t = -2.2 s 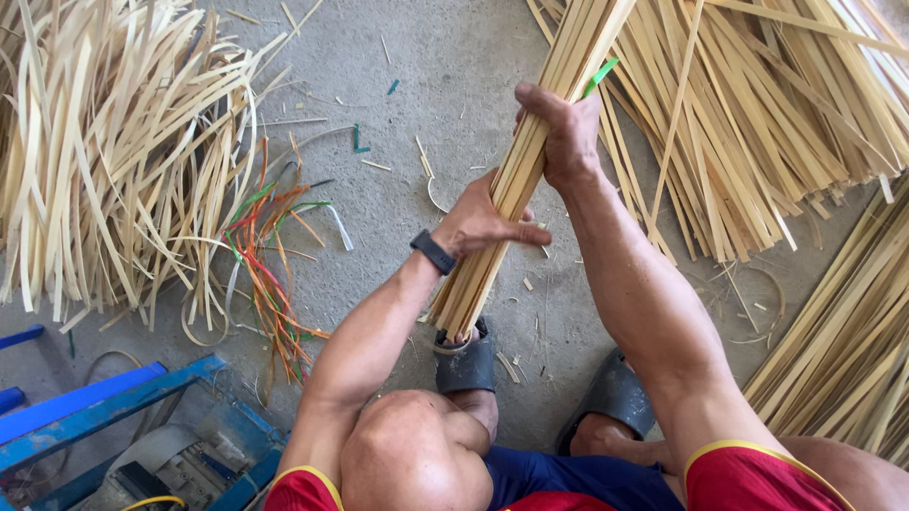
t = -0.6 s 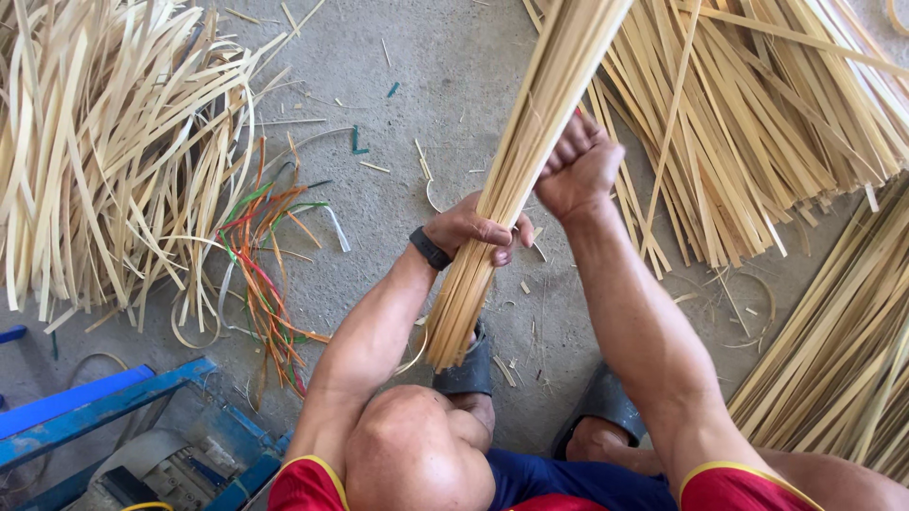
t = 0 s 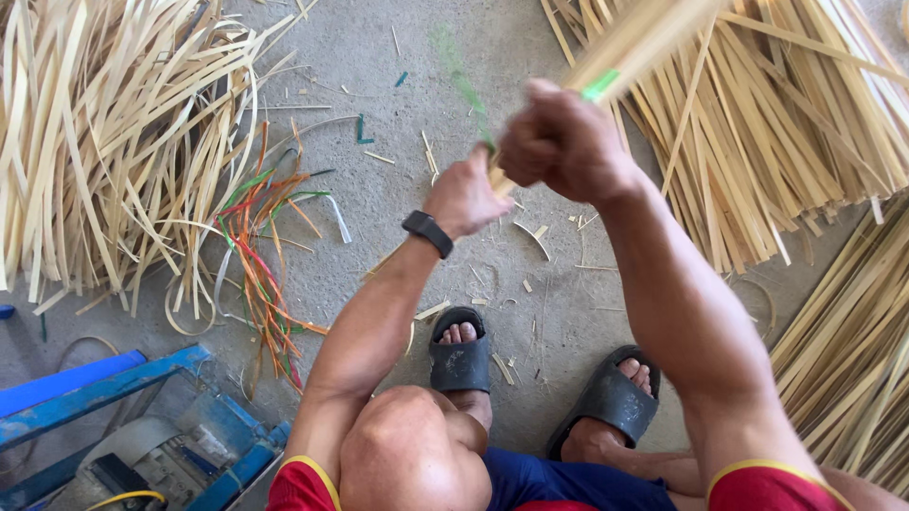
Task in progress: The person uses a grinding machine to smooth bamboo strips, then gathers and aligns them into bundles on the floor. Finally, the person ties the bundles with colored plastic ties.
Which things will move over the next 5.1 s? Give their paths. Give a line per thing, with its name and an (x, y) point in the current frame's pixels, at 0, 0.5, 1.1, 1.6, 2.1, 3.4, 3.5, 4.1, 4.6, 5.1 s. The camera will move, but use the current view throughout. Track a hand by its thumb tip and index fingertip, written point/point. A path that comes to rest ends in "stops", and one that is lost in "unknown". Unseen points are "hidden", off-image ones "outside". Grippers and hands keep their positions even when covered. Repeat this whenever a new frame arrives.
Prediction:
bundle of bamboo strips: (599, 82) (525, 194) (546, 187) (555, 188) (580, 163) (515, 161) (540, 176) (510, 156) (510, 138) (517, 157)
green plastic tie: (596, 85) (493, 188) (537, 176) (546, 172) (498, 140) (495, 200) (515, 218) (490, 179) (496, 170) (489, 184)
left hand: (508, 198)/(487, 159) (487, 211)/(484, 203) (501, 210)/(515, 162) (495, 214)/(533, 168) (496, 202)/(499, 171) (498, 237)/(518, 208) (508, 256)/(541, 225) (496, 215)/(487, 174) (494, 202)/(474, 154) (494, 194)/(484, 195)
right hand: (548, 80)/(568, 145) (414, 108)/(451, 148) (474, 92)/(479, 119) (526, 50)/(518, 88) (485, 103)/(517, 122) (523, 175)/(521, 178) (501, 172)/(499, 164) (522, 190)/(521, 195) (484, 149)/(479, 168) (481, 192)/(492, 217)

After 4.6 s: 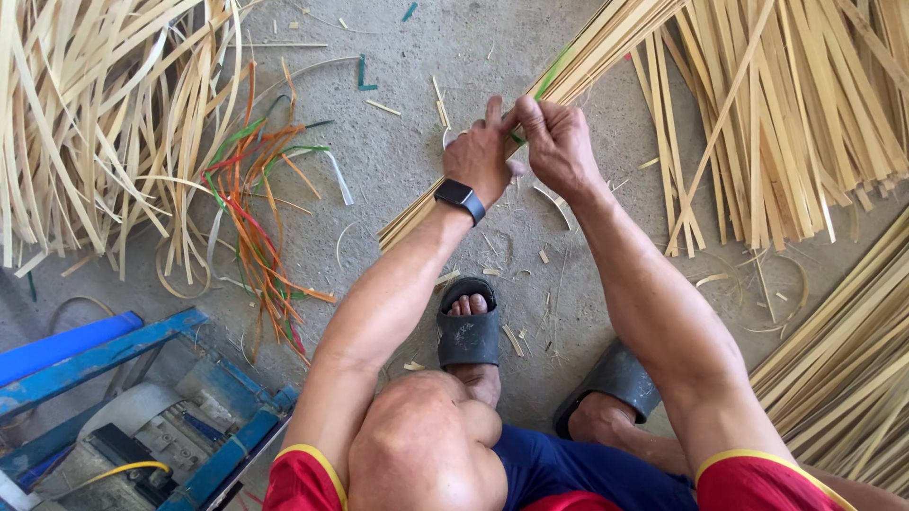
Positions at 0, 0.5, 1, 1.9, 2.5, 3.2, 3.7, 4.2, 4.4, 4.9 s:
bundle of bamboo strips: (554, 92) (551, 109) (586, 96) (548, 115) stops
green plastic tie: (523, 128) (511, 143) (528, 112) (517, 175) (514, 160) (493, 158) (519, 151) (514, 154) (502, 167) (494, 163)
left hand: (517, 165)/(496, 107) (513, 153)/(502, 154) (530, 147)/(528, 140) (515, 172)/(519, 163) (506, 146)/(505, 143) (467, 113)/(467, 121) (497, 159)/(506, 139) (510, 173)/(505, 170) (500, 169)/(494, 164) (495, 155)/(490, 148)
right hand: (514, 104)/(506, 126) (504, 154)/(515, 182) (519, 126)/(522, 149) (528, 182)/(526, 177) (537, 162)/(539, 173) (509, 153)/(518, 176) (503, 157)/(504, 171) (517, 150)/(517, 155) (512, 179)/(511, 177) (504, 156)/(498, 150)

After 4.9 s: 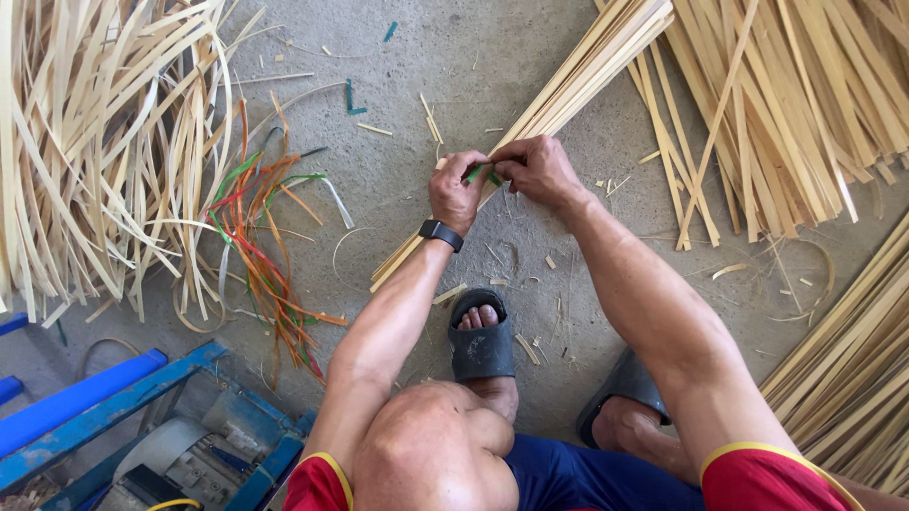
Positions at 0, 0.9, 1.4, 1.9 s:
bundle of bamboo strips: (523, 133) (522, 164) (555, 92) (552, 120)
green plastic tie: (490, 175) (498, 175) (535, 63) (525, 108)
left hand: (490, 166)/(484, 159) (467, 242)/(475, 208) (537, 183)/(543, 140) (560, 135)/(540, 60)
right hand: (499, 166)/(493, 161) (547, 77)/(546, 55) outside (498, 43)/(510, 3)

